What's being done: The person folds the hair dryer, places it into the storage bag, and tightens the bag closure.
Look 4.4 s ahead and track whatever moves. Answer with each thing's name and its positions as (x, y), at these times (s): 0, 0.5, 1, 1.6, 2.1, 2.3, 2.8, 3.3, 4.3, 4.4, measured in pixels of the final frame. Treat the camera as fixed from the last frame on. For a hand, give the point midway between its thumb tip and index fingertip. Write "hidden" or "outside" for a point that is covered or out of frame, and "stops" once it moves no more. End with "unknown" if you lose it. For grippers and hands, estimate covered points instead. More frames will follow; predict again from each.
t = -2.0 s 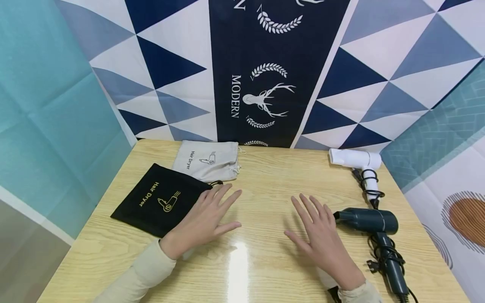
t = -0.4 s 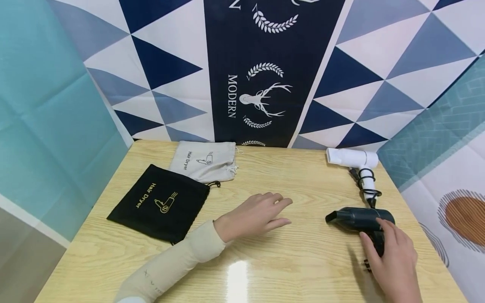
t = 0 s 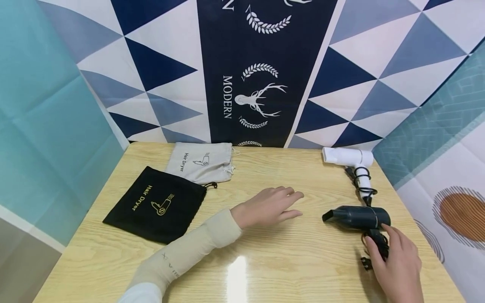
dark teal folding hair dryer: (368, 220) (368, 220) (368, 220) (368, 220) (368, 220) (368, 220) (368, 220) (367, 216) (355, 205) (352, 205)
left hand: (309, 205) (324, 205) (335, 211) (341, 209) (348, 214) (349, 218) (343, 219) (340, 217) (336, 204) (335, 202)
right hand: (386, 231) (395, 237) (394, 239) (389, 245) (390, 243) (392, 244) (388, 247) (388, 242) (377, 234) (374, 233)

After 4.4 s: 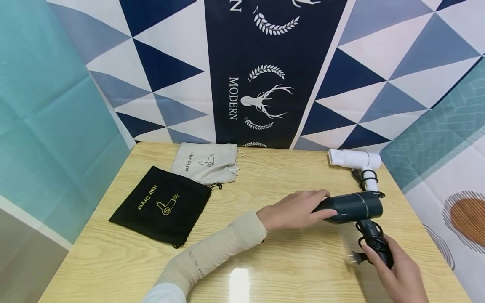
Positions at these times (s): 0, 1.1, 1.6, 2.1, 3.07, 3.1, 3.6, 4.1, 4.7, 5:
dark teal folding hair dryer: (359, 210) (336, 206) (328, 206) (315, 205) (292, 201) (291, 201) (278, 199) (264, 198) (252, 196) (252, 195)
left hand: (342, 206) (326, 204) (319, 204) (307, 205) (286, 202) (285, 202) (272, 200) (261, 199) (255, 194) (255, 192)
right hand: (381, 239) (360, 235) (352, 235) (340, 234) (320, 225) (319, 224) (309, 220) (298, 216) (286, 213) (285, 213)

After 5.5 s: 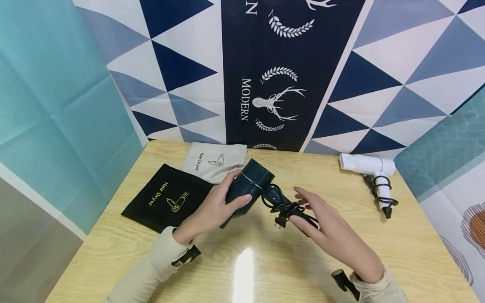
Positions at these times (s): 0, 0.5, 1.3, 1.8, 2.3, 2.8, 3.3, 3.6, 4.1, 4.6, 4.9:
right hand: (300, 202) (297, 204) (286, 211) (282, 215) (282, 214) (282, 213) stops

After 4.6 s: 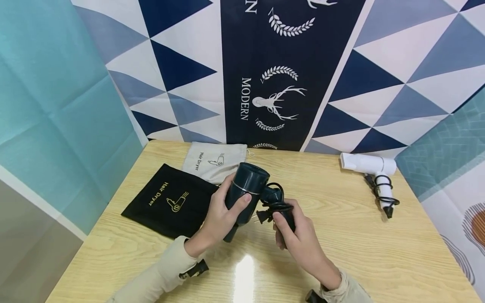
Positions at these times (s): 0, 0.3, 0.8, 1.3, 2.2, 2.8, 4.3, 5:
dark teal folding hair dryer: (250, 191) (250, 191) (247, 195) (246, 197) (247, 200) (246, 203) (250, 215) (251, 217)
left hand: (256, 184) (256, 185) (255, 185) (255, 186) (254, 189) (254, 192) (254, 203) (255, 205)
right hand: (283, 211) (283, 210) (281, 212) (280, 212) (282, 215) (281, 214) (281, 220) (281, 222)

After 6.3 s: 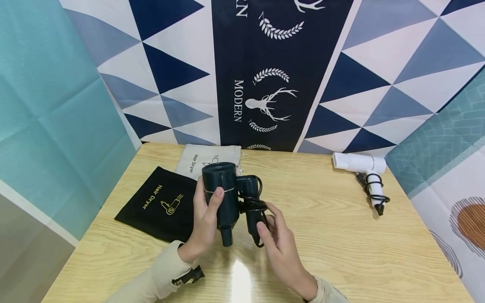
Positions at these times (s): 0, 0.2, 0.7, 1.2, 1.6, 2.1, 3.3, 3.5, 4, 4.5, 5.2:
dark teal folding hair dryer: (226, 193) (221, 188) (226, 195) (227, 196) (228, 196) (233, 195) (237, 204) (238, 207) (243, 209) (249, 213) (251, 219)
left hand: (229, 180) (223, 177) (227, 182) (230, 185) (230, 182) (238, 184) (233, 191) (230, 194) (220, 199) (208, 209) (197, 217)
right hand: (268, 213) (263, 218) (265, 219) (269, 217) (270, 216) (275, 214) (279, 215) (281, 215) (289, 215) (296, 217) (298, 220)

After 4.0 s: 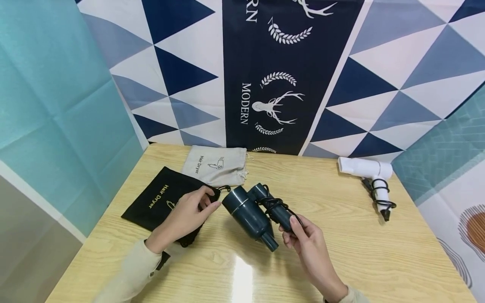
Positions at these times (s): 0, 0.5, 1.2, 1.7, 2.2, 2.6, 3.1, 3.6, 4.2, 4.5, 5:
dark teal folding hair dryer: (249, 210) (255, 215) (257, 221) (260, 220) (265, 223) (272, 224) (287, 227) (296, 225) (304, 230) (307, 231) (310, 229)
black drawstring storage bag: (171, 205) (171, 205) (176, 206) (192, 211) (222, 218) (238, 215) (268, 211) (288, 205) (294, 207) (292, 205) (296, 202)
left hand: (225, 199) (214, 210) (202, 217) (208, 206) (235, 199) (253, 193) (282, 189) (300, 188) (295, 200) (287, 199) (286, 194)
right hand: (294, 218) (301, 219) (304, 223) (307, 222) (316, 225) (325, 230) (335, 246) (347, 253) (342, 265) (343, 264) (345, 261)

